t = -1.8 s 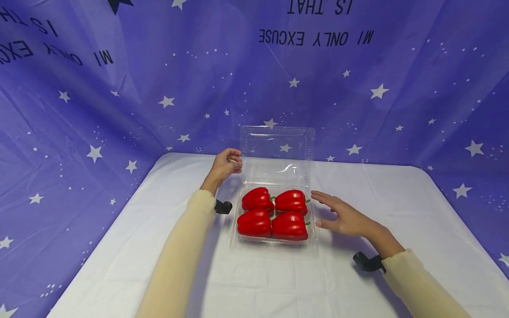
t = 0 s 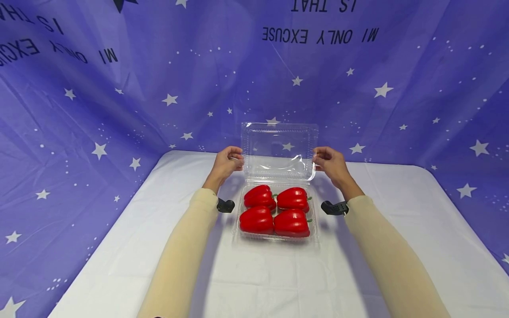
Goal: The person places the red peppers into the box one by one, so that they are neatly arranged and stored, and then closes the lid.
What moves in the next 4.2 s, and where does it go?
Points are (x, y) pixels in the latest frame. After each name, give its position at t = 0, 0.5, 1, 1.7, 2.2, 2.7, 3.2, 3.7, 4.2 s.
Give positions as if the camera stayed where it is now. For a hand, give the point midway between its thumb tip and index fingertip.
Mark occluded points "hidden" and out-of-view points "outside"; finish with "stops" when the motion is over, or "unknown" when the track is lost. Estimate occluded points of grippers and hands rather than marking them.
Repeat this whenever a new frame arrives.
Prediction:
clear plastic clamshell box: (278, 185) (277, 185) (277, 188) (276, 192) (275, 192) (275, 192) (275, 193) (275, 197) (275, 199)
left hand: (242, 158) (238, 154) (235, 146) (234, 152) (233, 152) (233, 158) (232, 164) (232, 173) (231, 176)
right hand: (313, 156) (314, 149) (320, 146) (321, 154) (320, 155) (320, 157) (321, 165) (322, 176) (322, 180)

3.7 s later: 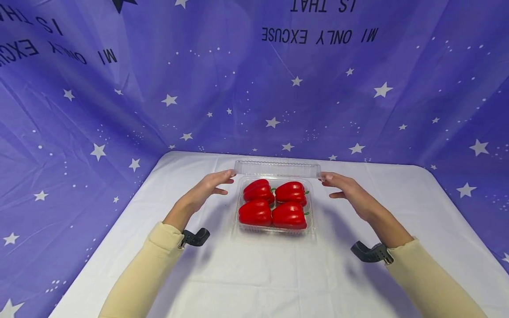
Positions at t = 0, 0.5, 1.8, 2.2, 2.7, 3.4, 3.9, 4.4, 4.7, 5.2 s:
left hand: (232, 174) (231, 177) (231, 191) (232, 197) (234, 209) (234, 209) stops
right hand: (322, 176) (322, 180) (315, 203) (314, 207) (313, 215) stops

